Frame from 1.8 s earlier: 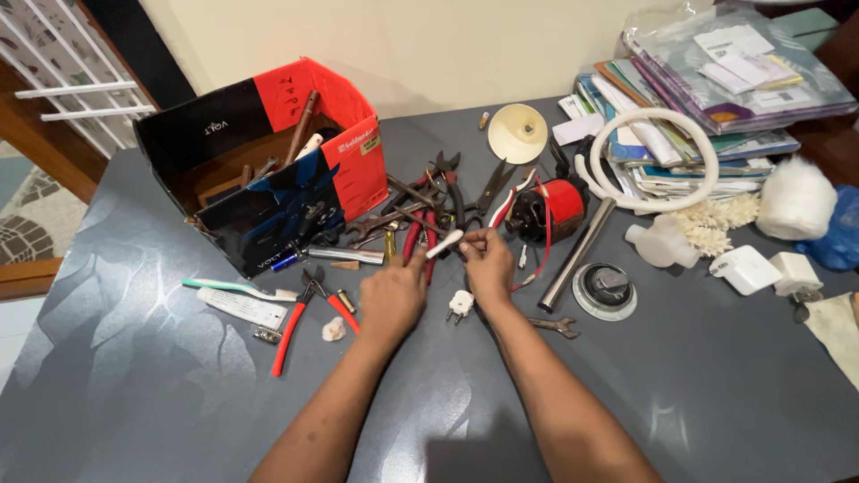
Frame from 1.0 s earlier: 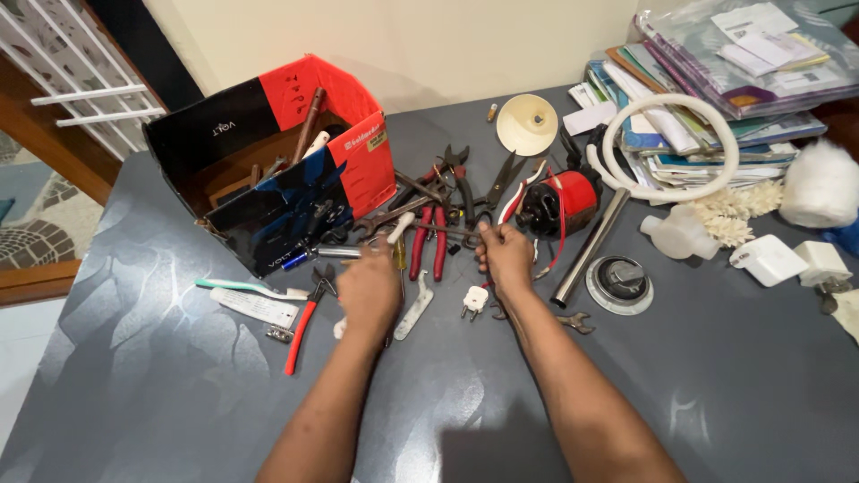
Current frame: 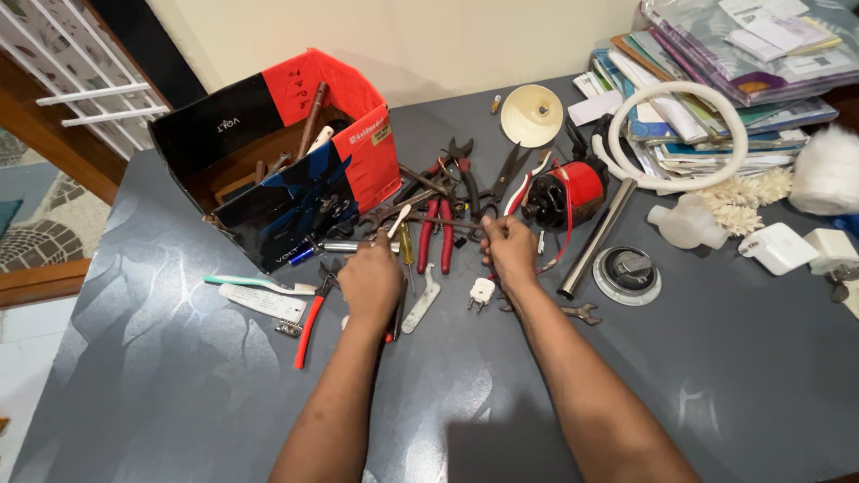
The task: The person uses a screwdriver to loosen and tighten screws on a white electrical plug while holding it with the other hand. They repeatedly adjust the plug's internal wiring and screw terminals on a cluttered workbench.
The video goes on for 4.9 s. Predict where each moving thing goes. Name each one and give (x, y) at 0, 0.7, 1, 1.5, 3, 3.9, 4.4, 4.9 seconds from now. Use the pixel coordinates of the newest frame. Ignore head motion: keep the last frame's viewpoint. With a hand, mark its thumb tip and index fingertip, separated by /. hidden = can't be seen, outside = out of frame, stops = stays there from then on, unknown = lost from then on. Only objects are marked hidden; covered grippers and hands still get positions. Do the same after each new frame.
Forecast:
white toothbrush: (396, 225) (423, 231) (427, 229) (452, 231) (390, 228) (408, 228) (425, 229) (453, 235)
left hand: (385, 250)/(382, 230) (409, 256)/(404, 242) (410, 259)/(404, 236) (427, 268)/(427, 235) (379, 246)/(375, 234) (398, 249)/(396, 240) (409, 254)/(409, 231) (438, 258)/(435, 242)
right hand: (485, 219)/(486, 232) (482, 238)/(489, 225) (481, 238)/(494, 220) (486, 219)/(484, 234) (476, 224)/(489, 238) (483, 223)/(486, 235) (480, 236)/(486, 226) (477, 239)/(485, 231)

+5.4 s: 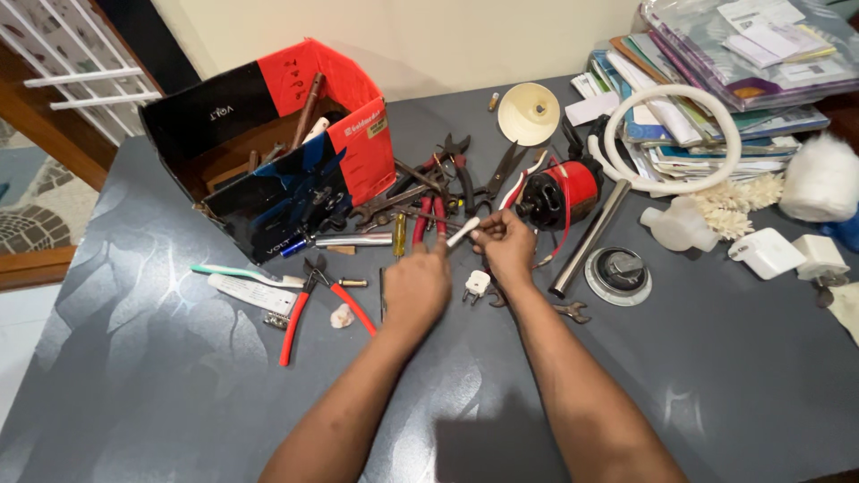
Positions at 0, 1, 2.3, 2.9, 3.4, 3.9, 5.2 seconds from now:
white toothbrush: (459, 236) (460, 235) (387, 222) (392, 221) (387, 223) (386, 221) (436, 227)
left hand: (439, 261)/(437, 243) (433, 260)/(434, 242) (376, 240)/(373, 223) (378, 243)/(375, 226) (375, 242)/(371, 229) (378, 241)/(373, 232) (412, 254)/(415, 228)
right hand: (474, 231)/(481, 225) (477, 227)/(483, 226) (480, 213)/(485, 236) (481, 216)/(486, 230) (478, 234)/(485, 225) (473, 238)/(483, 227) (477, 222)/(483, 232)

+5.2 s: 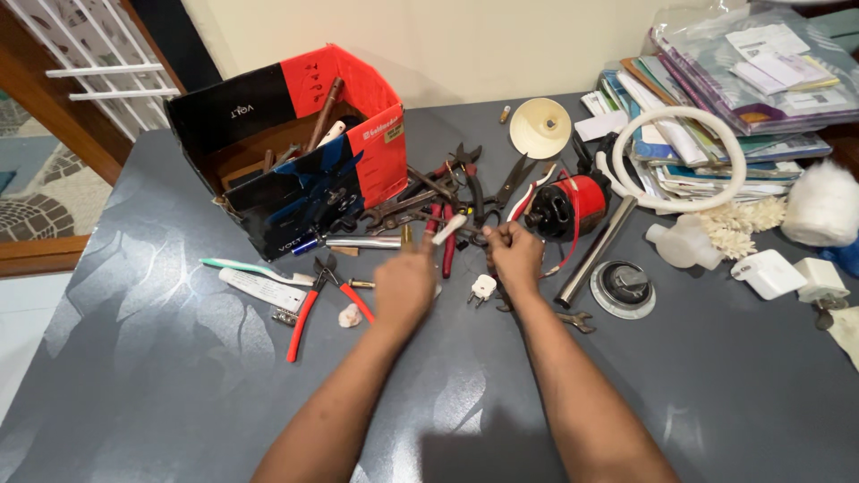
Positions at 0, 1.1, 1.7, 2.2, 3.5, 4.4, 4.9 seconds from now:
white toothbrush: (446, 232) (443, 233) (454, 235) (449, 232) (451, 239) (460, 238) (465, 242)
left hand: (422, 257)/(425, 232) (427, 255)/(425, 239) (433, 258)/(433, 239) (429, 259)/(427, 242) (437, 258)/(432, 247) (439, 258)/(435, 251) (441, 266)/(439, 247)
right hand: (486, 229)/(491, 239) (478, 241)/(485, 234) (489, 221)/(489, 250) (488, 226)/(492, 242) (468, 250)/(472, 237) (482, 237)/(489, 231) (480, 226)/(495, 244)

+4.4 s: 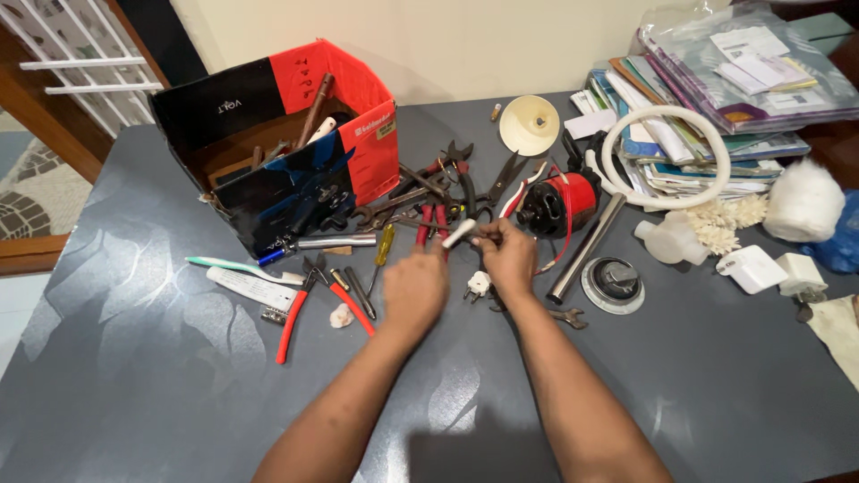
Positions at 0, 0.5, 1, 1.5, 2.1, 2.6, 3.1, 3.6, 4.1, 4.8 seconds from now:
white toothbrush: (455, 236) (461, 240) (459, 239) (450, 235) (463, 240) (460, 240) (450, 233) (417, 225) (416, 222) (404, 211)
thin rusty metal rod: (444, 227) (449, 225) (449, 227) (445, 225) (447, 228) (447, 231) (446, 228) (455, 225) (464, 223) (405, 99)
left hand: (435, 256)/(430, 249) (436, 264)/(434, 245) (434, 264)/(433, 245) (431, 259)/(428, 250) (440, 270)/(440, 243) (432, 264)/(431, 243) (426, 261)/(425, 240) (401, 249)/(398, 235) (401, 246)/(399, 227) (386, 239)/(385, 212)
right hand: (477, 236)/(484, 229) (475, 224)/(490, 242) (473, 235)/(484, 230) (473, 238)/(485, 232) (474, 238)/(485, 234) (477, 235)/(490, 232) (480, 235)/(491, 232) (483, 224)/(491, 234) (489, 230)/(492, 229) (461, 100)/(470, 97)

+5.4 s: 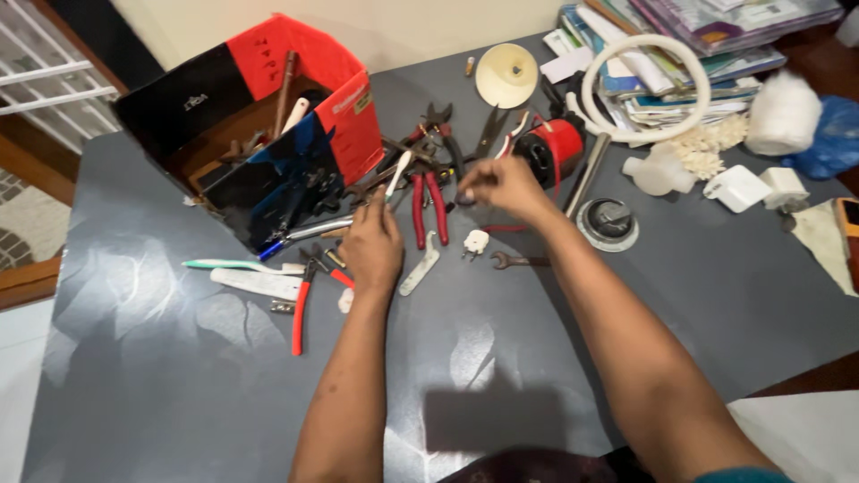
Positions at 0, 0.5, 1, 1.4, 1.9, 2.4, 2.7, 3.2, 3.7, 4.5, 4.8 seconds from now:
white toothbrush: (396, 178) (395, 175) (391, 175) (411, 187) (422, 197) (404, 196) (401, 198) (410, 197) (411, 196) (398, 199) (403, 199)
flat silver hooked metal blade: (420, 270) (412, 267) (413, 258) (443, 194) (450, 199) (438, 184) (435, 195) (432, 199) (434, 198) (435, 184) (435, 146)
left hand: (388, 209)/(382, 186) (388, 205)/(384, 184) (384, 205)/(381, 185) (399, 210)/(394, 193) (417, 226)/(407, 207) (394, 216)/(389, 208) (395, 219)/(391, 212) (404, 225)/(396, 209) (400, 221)/(396, 207) (389, 222)/(382, 207) (391, 221)/(387, 206)
right hand: (469, 195)/(464, 187) (434, 253)/(428, 253) (445, 242)/(443, 235) (475, 184)/(469, 194) (478, 184)/(479, 190) (473, 187)/(477, 186) (461, 208)/(469, 200) (451, 213)/(464, 210) (453, 212)/(466, 208) (459, 203)/(473, 200) (462, 175)/(474, 177)

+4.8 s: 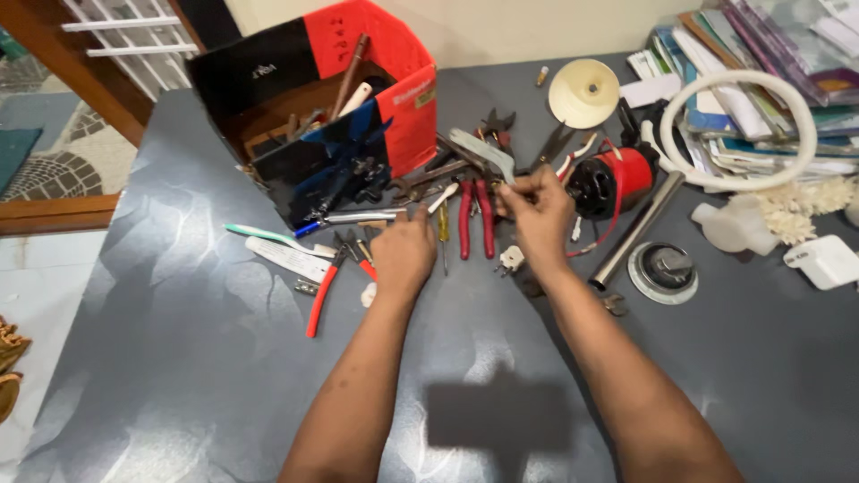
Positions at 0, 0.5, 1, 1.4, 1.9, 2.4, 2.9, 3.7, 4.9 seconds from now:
white toothbrush: (440, 200) (428, 193) (416, 181) (424, 177) (454, 203) (475, 209) (463, 203) (457, 201) (469, 206)
yellow-handled screwdriver: (443, 229) (443, 229) (411, 239) (476, 208) (501, 204) (503, 204) (509, 209) stops
left hand: (424, 221)/(422, 205) (415, 218)/(412, 201) (406, 209)/(402, 189) (411, 208)/(408, 187) (444, 227)/(440, 216) (450, 238)/(451, 213) (444, 230)/(444, 210) (444, 226)/(442, 210) (455, 231)/(453, 215)
right hand: (507, 186)/(519, 190) (443, 162)/(438, 159) (442, 224)/(429, 216) (509, 209)/(501, 196) (512, 203)/(515, 202) (514, 203)/(512, 199) (508, 215)/(510, 198) (512, 226)/(514, 208) (508, 224)/(512, 206)

